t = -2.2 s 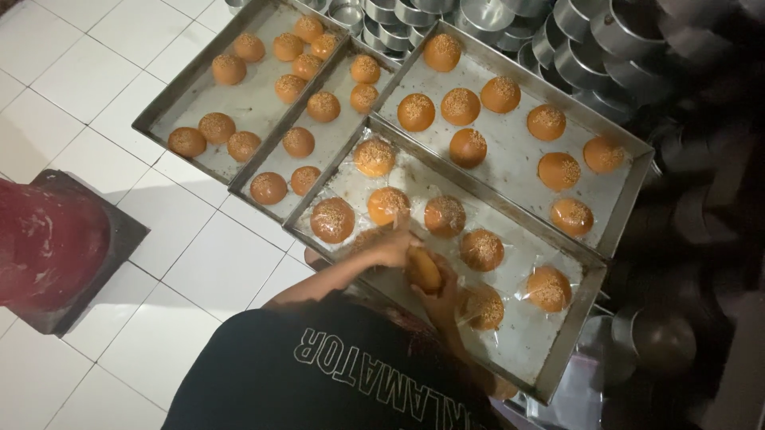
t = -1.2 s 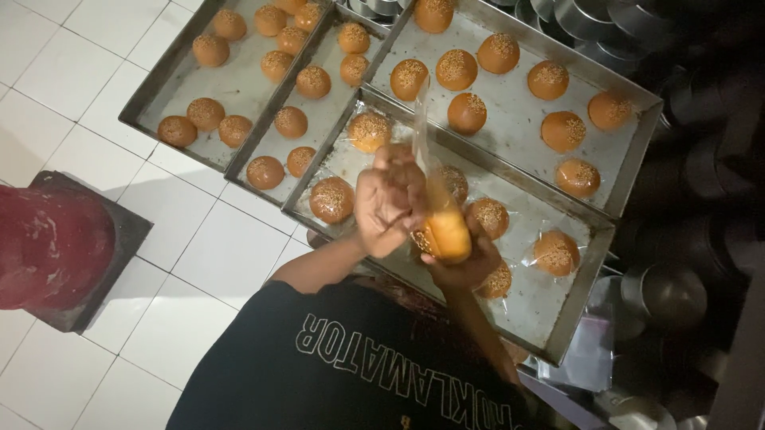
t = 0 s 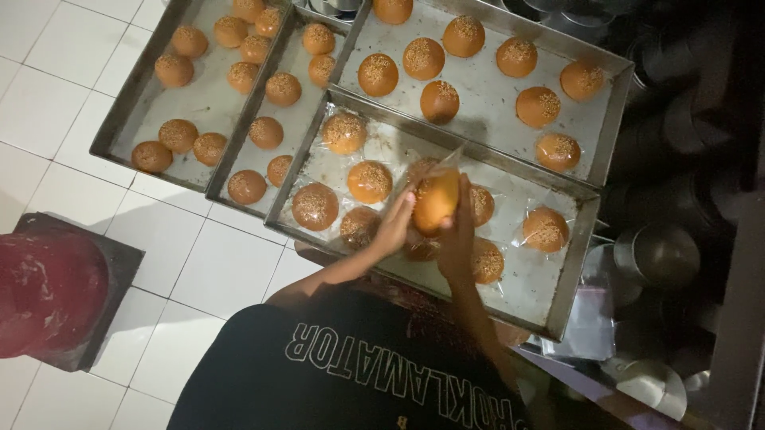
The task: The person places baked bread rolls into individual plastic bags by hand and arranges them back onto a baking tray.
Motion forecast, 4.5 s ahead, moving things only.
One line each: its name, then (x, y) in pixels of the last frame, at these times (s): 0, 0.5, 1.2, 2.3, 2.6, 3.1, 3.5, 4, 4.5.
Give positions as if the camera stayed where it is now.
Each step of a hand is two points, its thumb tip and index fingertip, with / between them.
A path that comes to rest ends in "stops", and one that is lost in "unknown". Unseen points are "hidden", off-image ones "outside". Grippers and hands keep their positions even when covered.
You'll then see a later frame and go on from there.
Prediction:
sesame bread roll: (436, 202) (433, 201) (417, 202) (432, 219) (431, 238) (433, 214) (422, 230) (408, 259) (408, 251)
clear plastic bag: (439, 193) (434, 191) (419, 194) (433, 212) (432, 228) (436, 207) (423, 227) (408, 253) (408, 247)
left hand: (411, 198)/(418, 182) (405, 203)/(416, 186) (388, 184)/(399, 174) (411, 172)/(438, 170) (424, 173)/(452, 174) (419, 221)/(424, 191) (416, 236)/(426, 199) (393, 215)/(402, 215) (409, 219)/(420, 212)
right hand: (451, 218)/(464, 177) (449, 208)/(459, 172) (443, 203)/(447, 191) (449, 223)/(450, 197) (436, 257)/(460, 192) (459, 221)/(463, 201) (427, 222)/(436, 197) (410, 237)/(403, 222) (411, 235)/(411, 221)

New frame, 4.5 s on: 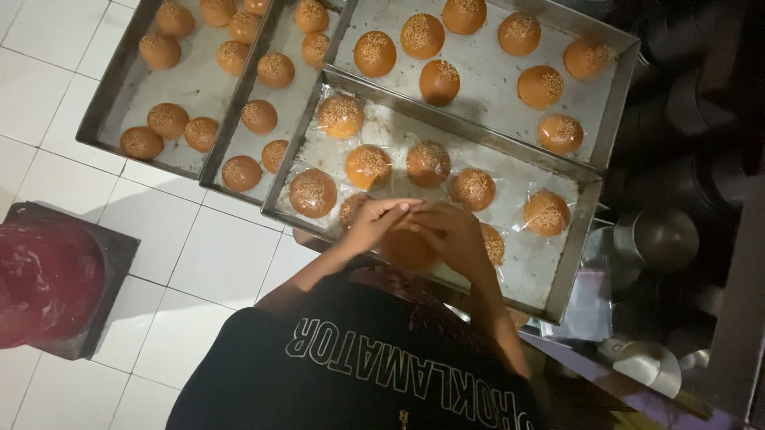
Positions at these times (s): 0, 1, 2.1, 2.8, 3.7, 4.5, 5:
sesame bread roll: (409, 245) (410, 240) (421, 219) (428, 241) (426, 263) (429, 269) (432, 276)
clear plastic bag: (409, 240) (410, 237) (428, 212) (434, 231) (431, 250) (434, 258) (436, 267)
left hand: (409, 210)/(420, 203) (409, 208)/(420, 193) (403, 173)/(415, 154) (407, 187)/(423, 170) (415, 229)/(431, 217) (410, 229)/(429, 216) (402, 228)/(412, 236)
right hand: (412, 229)/(411, 215) (418, 202)/(428, 189) (628, 225)/(622, 232) (462, 229)/(472, 231) (470, 231)/(473, 238) (480, 252)/(477, 239) (506, 280)/(490, 270)

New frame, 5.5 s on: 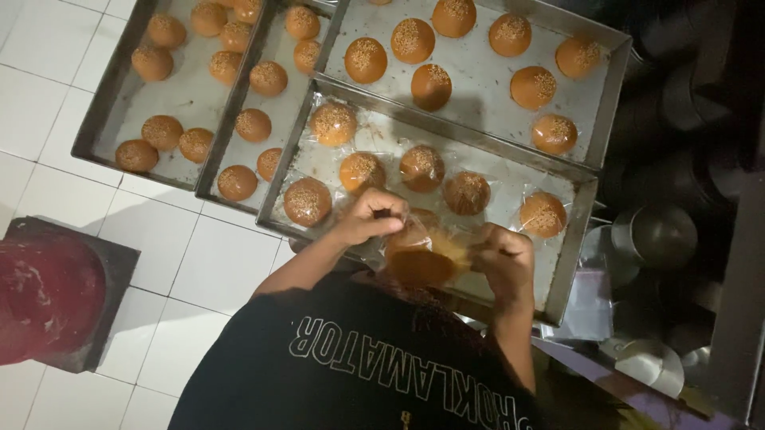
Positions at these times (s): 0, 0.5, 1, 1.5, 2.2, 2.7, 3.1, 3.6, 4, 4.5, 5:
sesame bread roll: (424, 257) (461, 200) (503, 103) (484, 99) stops
clear plastic bag: (429, 250) (461, 199) (503, 103) (484, 100) (480, 96) stops
clear plastic bag: hidden hidden hidden hidden hidden hidden hidden (364, 246) (363, 248) (388, 207) (405, 185)
left hand: (397, 221)/(390, 229) (419, 201)/(441, 175) (469, 116)/(475, 112) (452, 116)/(457, 109) (374, 244)/(372, 242) (371, 258)/(379, 248) (356, 245)/(365, 241) (361, 239)/(364, 235) (348, 242)/(352, 237) (345, 187)/(355, 187) (368, 190)/(376, 161)
right hand: (482, 255)/(495, 259) (486, 219)/(485, 211) (527, 129)/(527, 128) (507, 124)/(511, 131) (526, 247)/(522, 255) unknown

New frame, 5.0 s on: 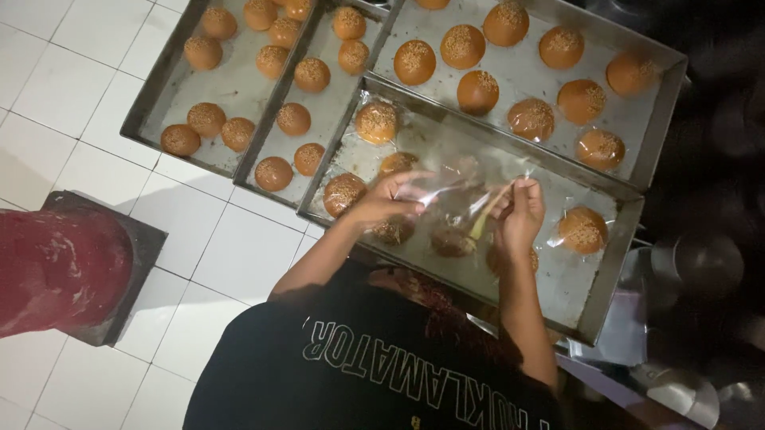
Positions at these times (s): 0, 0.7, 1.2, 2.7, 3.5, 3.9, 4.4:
clear plastic bag: (458, 201) (446, 219) (440, 210) (431, 212) (445, 210) (433, 201) (392, 161)
left hand: (422, 203)/(432, 175) (437, 190)/(429, 190) (424, 187)/(409, 165) (404, 196)/(413, 190) (411, 195)/(415, 186) (405, 196)/(408, 188) (365, 154)/(362, 143)
right hand: (519, 182)/(515, 187) (410, 227)/(450, 180) (477, 208)/(475, 202) (468, 90)/(494, 80) (454, 85)/(482, 67) (460, 86)/(466, 85) (530, 101)/(493, 84)

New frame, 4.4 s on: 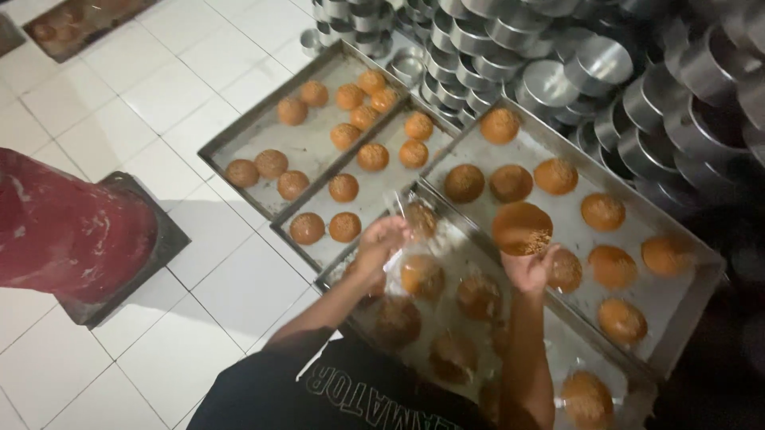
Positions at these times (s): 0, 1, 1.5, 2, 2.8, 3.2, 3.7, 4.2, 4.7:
sesame bread roll: (522, 229) (453, 334) (444, 340) (427, 337) (417, 344) (423, 343) (429, 334) (438, 321) (456, 311)
clear plastic bag: (424, 251) (427, 314) (431, 329) (424, 329) (421, 333) (423, 325) (422, 310) (444, 298) (462, 289)
left hand: (404, 236)/(404, 226) (414, 315)/(434, 297) (423, 311)/(424, 295) (416, 300)/(415, 295) (416, 301)/(427, 288) (419, 306)/(432, 293) (422, 307)/(437, 297) (420, 304)/(434, 281) (422, 300)/(439, 279)
right hand: (560, 245)/(531, 217) (465, 361)/(466, 319) (435, 357)/(453, 326) (415, 354)/(433, 321) (408, 361)/(421, 321) (409, 366)/(428, 314) (424, 341)/(436, 310) (418, 326)/(457, 308) (428, 320)/(470, 307)

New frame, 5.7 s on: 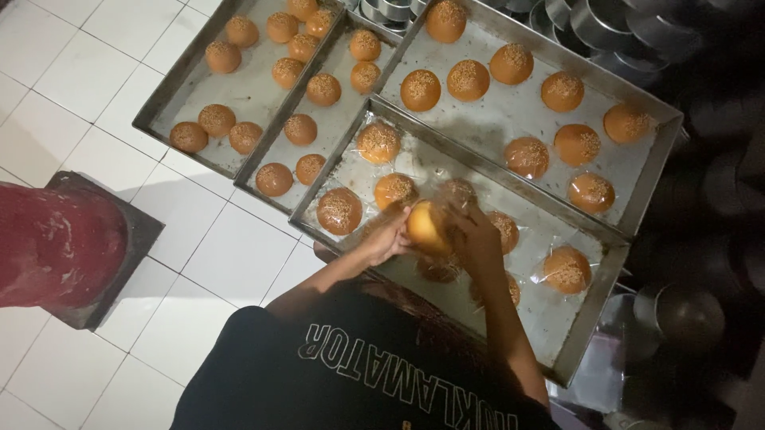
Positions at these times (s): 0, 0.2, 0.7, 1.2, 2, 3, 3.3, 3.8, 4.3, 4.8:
sesame bread roll: (429, 228) (433, 236) (434, 223) (444, 212) (436, 233) (441, 222) (452, 219) (445, 227) (437, 237) (430, 237)
clear plastic bag: (436, 219) (435, 234) (434, 217) (443, 203) (431, 228) (440, 204) (447, 204) (445, 221) (440, 231) (433, 227)
left hand: (404, 209)/(417, 203) (409, 215)/(416, 213) (416, 216)/(418, 194) (420, 216)/(434, 195) (420, 233)/(425, 222) (435, 227)/(454, 215) (451, 243)/(469, 230) (436, 222)/(454, 207) (434, 233)/(438, 201) (411, 226)/(416, 220)
right hand: (457, 223)/(450, 218) (459, 235)/(451, 224) (428, 241)/(446, 207) (443, 236)/(461, 207) (443, 237)/(447, 214) (441, 245)/(454, 225) (453, 246)/(469, 226) (467, 227)/(465, 210) (459, 229)/(462, 219) (447, 237)/(452, 230)

